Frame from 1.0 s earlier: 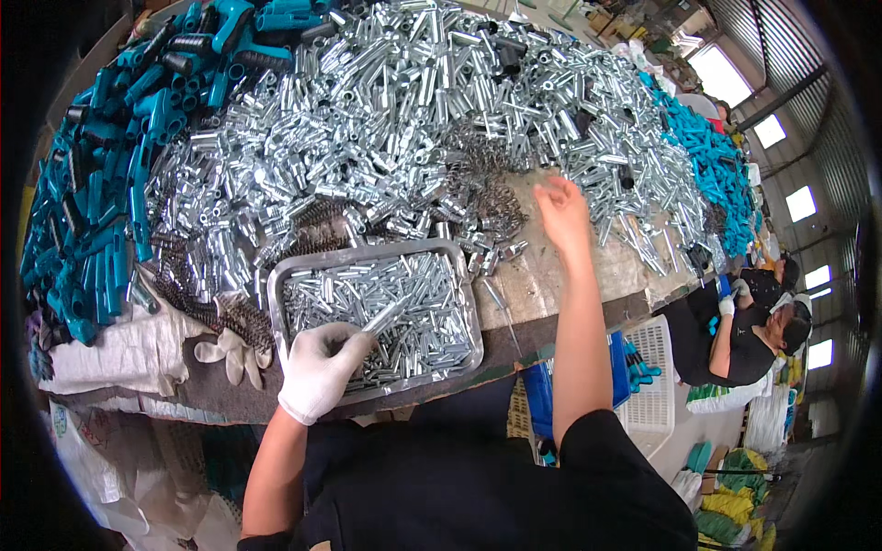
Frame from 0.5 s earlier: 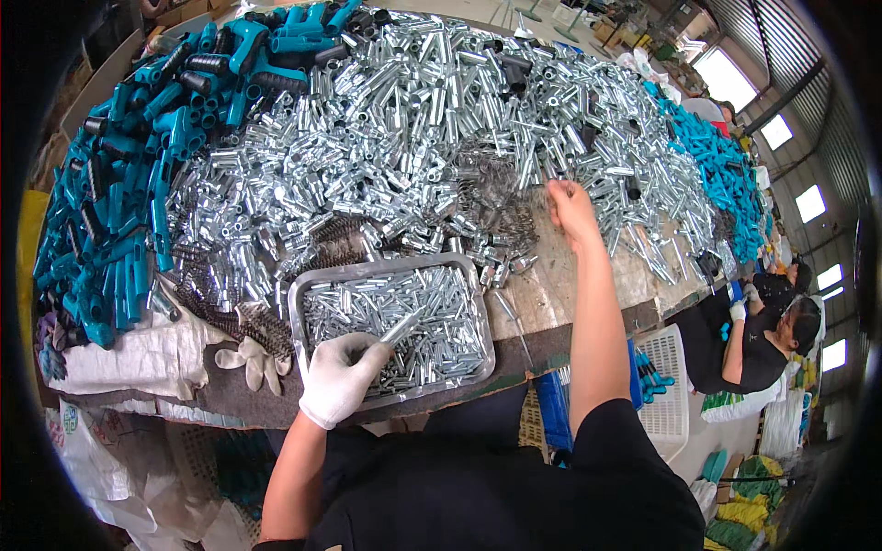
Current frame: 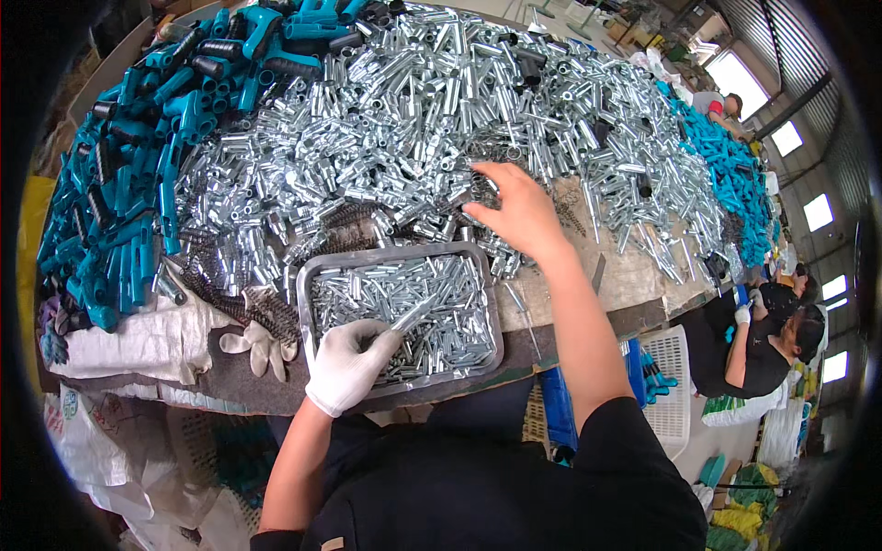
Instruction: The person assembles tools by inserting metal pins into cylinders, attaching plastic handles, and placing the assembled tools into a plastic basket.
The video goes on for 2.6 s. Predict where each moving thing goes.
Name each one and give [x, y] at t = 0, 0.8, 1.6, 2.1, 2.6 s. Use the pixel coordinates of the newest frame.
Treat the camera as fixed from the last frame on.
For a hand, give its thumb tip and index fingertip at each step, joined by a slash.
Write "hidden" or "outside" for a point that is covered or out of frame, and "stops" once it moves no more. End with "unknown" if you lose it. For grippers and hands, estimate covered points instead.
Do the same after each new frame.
silver metal cylinder with pin: [413, 315] [410, 317] [405, 327] [388, 341] [410, 336]
small coil spring: hidden hidden [489, 284] [423, 312] [426, 318]
left hand: [394, 337]/[390, 341] [393, 337]/[389, 338] [380, 348]/[376, 354] [408, 346]/[389, 342] [419, 335]/[415, 334]
right hand: [476, 205]/[482, 170] [494, 214]/[491, 187] [498, 282]/[488, 271] [426, 314]/[416, 293] [209, 243]/[186, 221]

